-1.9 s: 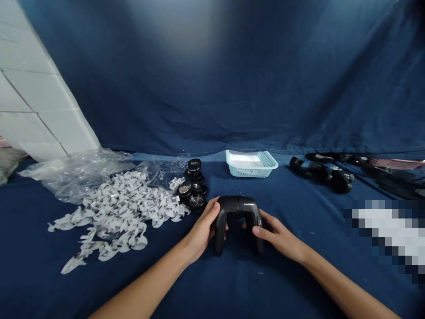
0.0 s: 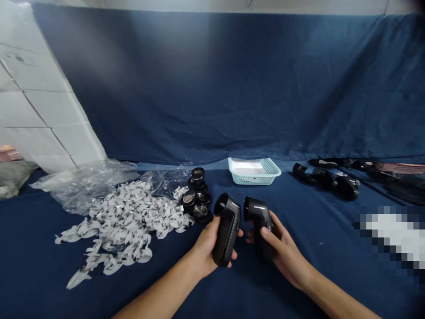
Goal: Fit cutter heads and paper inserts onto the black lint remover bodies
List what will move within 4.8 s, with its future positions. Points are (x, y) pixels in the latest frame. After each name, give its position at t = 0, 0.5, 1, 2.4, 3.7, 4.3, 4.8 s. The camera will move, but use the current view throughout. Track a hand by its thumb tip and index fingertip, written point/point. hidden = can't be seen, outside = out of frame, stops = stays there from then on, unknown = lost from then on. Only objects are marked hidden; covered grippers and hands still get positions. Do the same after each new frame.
black lint remover body: (226, 229) (228, 232) (229, 235) (231, 238) (230, 238) (235, 244) (241, 265)
black lint remover body: (261, 226) (258, 229) (258, 230) (266, 235) (265, 235) (281, 230) (281, 241)
left hand: (220, 214)/(240, 229) (222, 214)/(244, 233) (226, 217)/(245, 246) (231, 222)/(244, 253) (229, 223)/(245, 253) (231, 219)/(247, 242) (248, 235)/(251, 242)
right hand: (261, 228)/(258, 210) (259, 231)/(254, 212) (260, 234)/(256, 212) (260, 255)/(267, 212) (259, 252)/(265, 212) (276, 242)/(280, 208) (276, 259)/(280, 216)

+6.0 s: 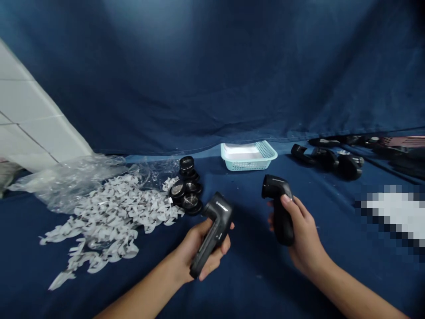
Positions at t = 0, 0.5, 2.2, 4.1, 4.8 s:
black lint remover body: (213, 233) (217, 249) (209, 223) (210, 225) (213, 206)
black lint remover body: (281, 207) (273, 205) (269, 199) stops
left hand: (216, 217)/(233, 229) (223, 231)/(242, 245) (208, 216)/(222, 220) (209, 216)/(214, 211) (211, 219)/(214, 219)
right hand: (281, 196)/(276, 194) (271, 192)/(268, 196) (289, 184)/(297, 176) (155, 185)/(150, 179) (169, 217)/(162, 218)

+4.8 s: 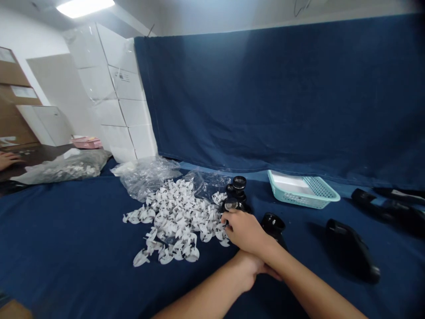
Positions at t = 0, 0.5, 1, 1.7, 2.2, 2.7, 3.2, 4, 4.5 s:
black lint remover body: (274, 230) (278, 255) (272, 235) (273, 236) (272, 234) (273, 236) stops
white paper insert: hidden (227, 206) (277, 198) (270, 206) (267, 206) (268, 208) (275, 209) (278, 212) (277, 212)
left hand: (272, 244)/(275, 244) (273, 244)/(277, 241) (279, 243)/(276, 227) (279, 241)/(279, 229) (276, 240)/(277, 230) (279, 244)/(279, 232) (285, 251)/(278, 231) (281, 252)/(278, 232) (282, 254)/(281, 232)
right hand: (230, 227)/(223, 226) (234, 206)/(234, 204) (284, 194)/(281, 193) (278, 202)/(271, 204) (275, 204)/(268, 207) (277, 209)/(269, 211) (286, 206)/(270, 211) (282, 208)/(274, 211) (281, 208)/(274, 211)

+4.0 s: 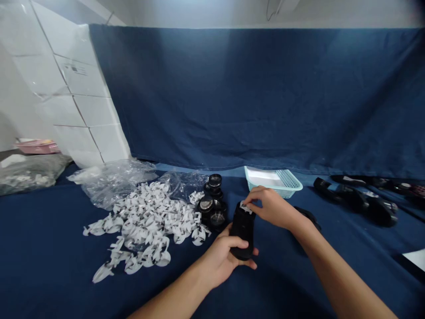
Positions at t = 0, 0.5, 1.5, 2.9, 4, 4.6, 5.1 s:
black lint remover body: (242, 231) (243, 232) (241, 227) (250, 242) (250, 251) stops
white paper insert: (246, 207) (245, 208) (244, 202) (252, 220) (252, 225) stops
left hand: (247, 246)/(246, 227) (247, 247)/(248, 226) (245, 244)/(243, 219) (257, 248)/(249, 231) stops
right hand: (250, 204)/(242, 207) (249, 204)/(242, 208) (250, 200)/(245, 201) (257, 215)/(252, 220) (257, 211)/(249, 209) (253, 204)/(244, 199) (248, 202)/(255, 215)

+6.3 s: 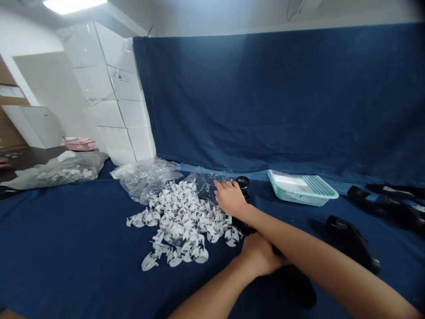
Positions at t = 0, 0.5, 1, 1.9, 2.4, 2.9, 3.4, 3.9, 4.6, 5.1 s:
black lint remover body: (294, 277) (296, 285) (295, 280) (293, 270) (293, 269) (291, 264) (290, 265) (292, 264) (292, 270) (293, 269)
round black cutter head: (242, 182) (242, 182) (242, 182) (238, 181) (238, 173) (311, 217) (319, 230) (310, 225) (300, 235) (301, 232)
right hand: (215, 195)/(216, 185) (214, 201)/(215, 196) (214, 201)/(216, 195) (235, 182)/(235, 179) (238, 176)/(231, 168) (308, 212)/(298, 196) (326, 221)/(314, 216) (310, 233)/(314, 227) (299, 248)/(294, 237) (299, 243)/(299, 223)

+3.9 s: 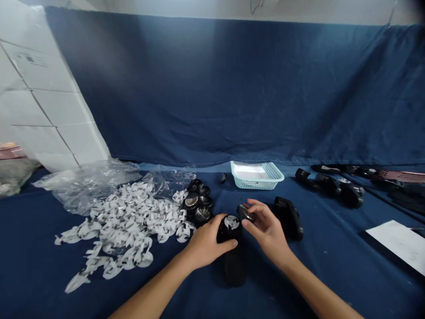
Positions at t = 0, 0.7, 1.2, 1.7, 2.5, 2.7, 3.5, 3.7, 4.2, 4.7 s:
black lint remover body: (233, 253) (233, 258) (233, 257) (232, 255) (233, 258) (234, 258) (239, 267) (240, 268) (239, 268) (235, 267)
round black cutter head: (246, 214) (236, 225) (238, 222) (250, 214) (253, 230) (253, 229) (242, 228) stops
left hand: (235, 243)/(230, 217) (236, 246)/(230, 217) (237, 246)/(230, 217) (236, 246)/(231, 214) (236, 242)/(236, 227) (236, 242)/(235, 228) (241, 251)/(232, 218) stops
right hand: (245, 221)/(250, 215) (236, 237)/(232, 228) (237, 232)/(237, 214) (251, 220)/(250, 210) (257, 237)/(239, 221) (258, 238)/(239, 222) (244, 240)/(237, 215) (245, 242)/(238, 211) (241, 244)/(241, 208) (244, 234)/(243, 209)

